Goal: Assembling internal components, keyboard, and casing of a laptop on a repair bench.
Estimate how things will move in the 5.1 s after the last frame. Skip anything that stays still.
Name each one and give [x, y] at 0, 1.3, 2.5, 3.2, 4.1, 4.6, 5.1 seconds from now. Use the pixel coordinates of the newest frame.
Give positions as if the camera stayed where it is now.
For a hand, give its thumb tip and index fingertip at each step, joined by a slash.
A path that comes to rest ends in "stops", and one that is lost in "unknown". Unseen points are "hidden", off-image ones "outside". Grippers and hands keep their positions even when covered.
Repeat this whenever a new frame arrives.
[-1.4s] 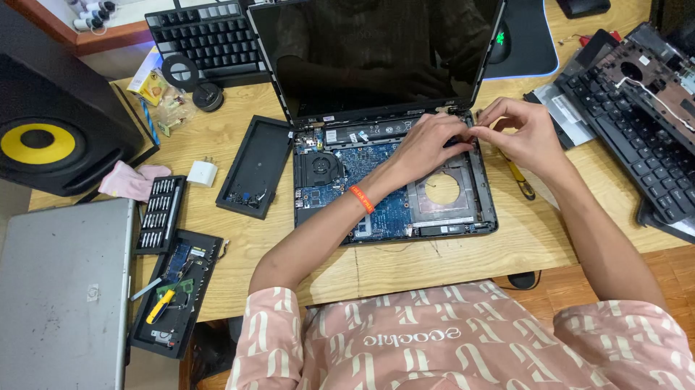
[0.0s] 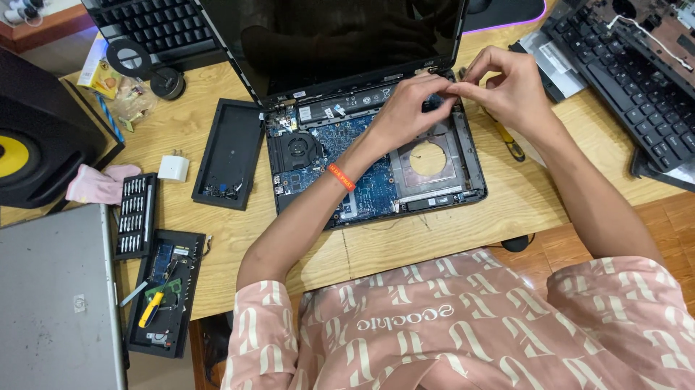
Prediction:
yellow and black cleaning brush: [503, 132] [503, 132] [503, 132] [503, 132] [483, 103] [464, 113] [308, 153]
left hand: [454, 104]/[456, 92] [455, 113]/[457, 105] [459, 117]/[458, 104] [459, 114]/[465, 108] [328, 175]/[324, 144] [322, 171]/[317, 141] [241, 143]/[248, 121]
right hand: [454, 87]/[470, 85] [456, 102]/[453, 96] [455, 103]/[454, 99] [455, 100]/[458, 95] [487, 117]/[496, 105] [471, 121]/[467, 103] [343, 144]/[305, 144]

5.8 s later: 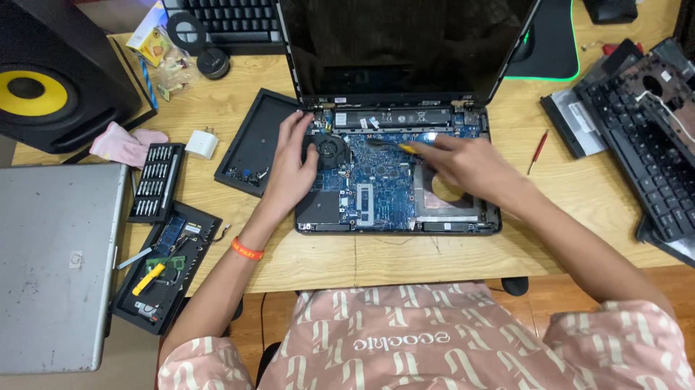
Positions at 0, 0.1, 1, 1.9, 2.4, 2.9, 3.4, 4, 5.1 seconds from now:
yellow and black cleaning brush: [410, 148] [420, 164] [504, 146] [498, 127] [512, 132] stops
thin fan cable with small connector: [352, 160] [352, 160] [352, 160] [352, 160] [344, 171] [355, 172] [346, 171] stops
left hand: [312, 146]/[312, 116] [316, 148]/[317, 117] [329, 153]/[319, 123] [314, 161]/[319, 150] [326, 182]/[332, 166] [325, 174]/[328, 165] [335, 173]/[333, 155] [340, 168]/[333, 165] [340, 161]/[335, 160]
right hand: [432, 168]/[405, 152] [444, 178]/[420, 159] [512, 170]/[502, 154] [498, 136]/[495, 128] [354, 177]/[341, 165] [348, 180]/[339, 161] [344, 171]/[344, 162] [351, 179]/[355, 171] [349, 174]/[347, 167]

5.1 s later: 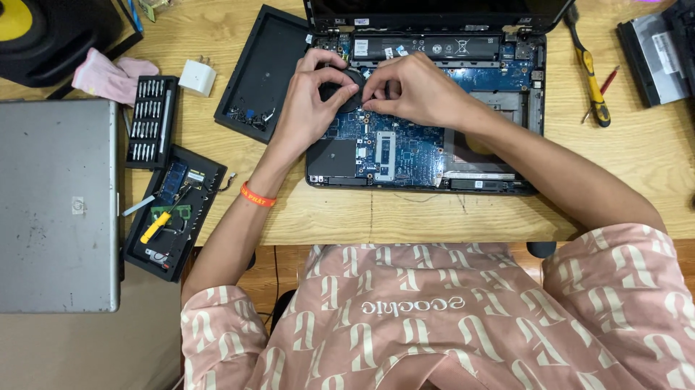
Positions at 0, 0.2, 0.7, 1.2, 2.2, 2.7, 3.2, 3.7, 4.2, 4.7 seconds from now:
left hand: [358, 91]/[351, 89] [360, 96]/[354, 93] [354, 106]/[350, 99] [354, 106]/[347, 99] [355, 107]/[348, 103] [353, 121]/[353, 108] [354, 118]/[354, 107] stops

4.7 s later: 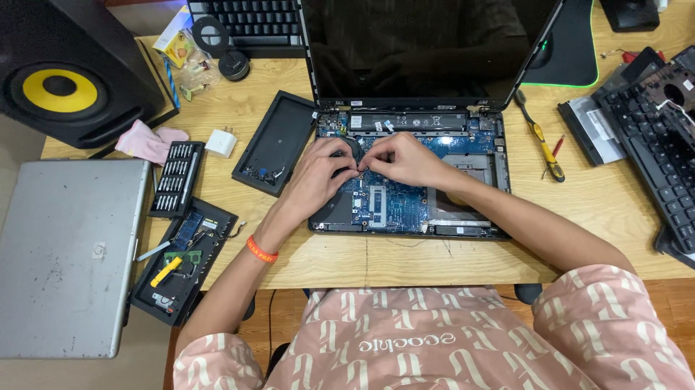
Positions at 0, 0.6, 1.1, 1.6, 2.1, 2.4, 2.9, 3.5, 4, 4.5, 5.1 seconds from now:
left hand: [356, 177]/[353, 169] [352, 184]/[352, 174] [353, 184]/[351, 177] [357, 183]/[353, 173] [356, 182]/[354, 175] [355, 184]/[355, 174] [351, 187]/[356, 177] stops
right hand: [368, 164]/[361, 166] [371, 164]/[364, 167] [370, 164]/[363, 168] [370, 165]/[363, 168] [369, 167]/[363, 172] [368, 166]/[362, 170] [370, 167]/[363, 169] [370, 168]/[364, 171] [369, 177]/[364, 172] [368, 186]/[366, 180] [369, 184]/[364, 178]

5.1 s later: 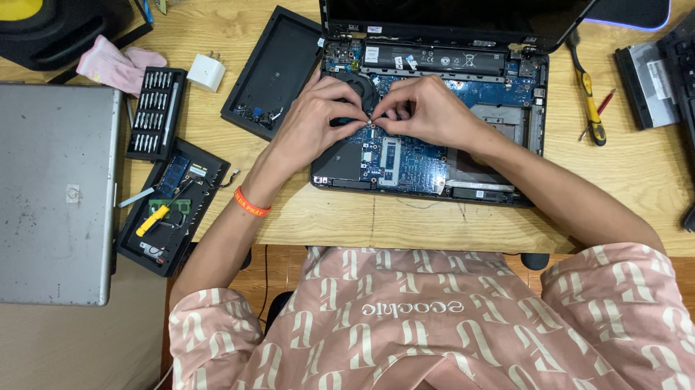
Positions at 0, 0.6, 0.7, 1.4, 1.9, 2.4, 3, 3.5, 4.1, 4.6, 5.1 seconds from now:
thin fan cable with small connector: [370, 121] [372, 120] [371, 119] [376, 106] [373, 103] [368, 97] [369, 103] [365, 96] [366, 103] [368, 108] [370, 113]
left hand: [361, 131]/[364, 118] [363, 129]/[369, 118] [364, 130]/[368, 119] [368, 127]/[367, 114] [367, 105]/[361, 96] [361, 109]/[362, 95] [363, 120]/[364, 109] [361, 100]/[364, 85] [359, 112]/[361, 100] [357, 118]/[360, 104] [357, 121]/[363, 108]
right hand: [381, 126]/[376, 118] [380, 125]/[378, 117] [380, 124]/[379, 118] [385, 103]/[379, 96] [384, 101]/[378, 99] [377, 91]/[370, 96] [375, 95]/[368, 99] [372, 100]/[366, 102] [374, 105]/[368, 103] [370, 115]/[370, 110] [378, 119]/[376, 113]

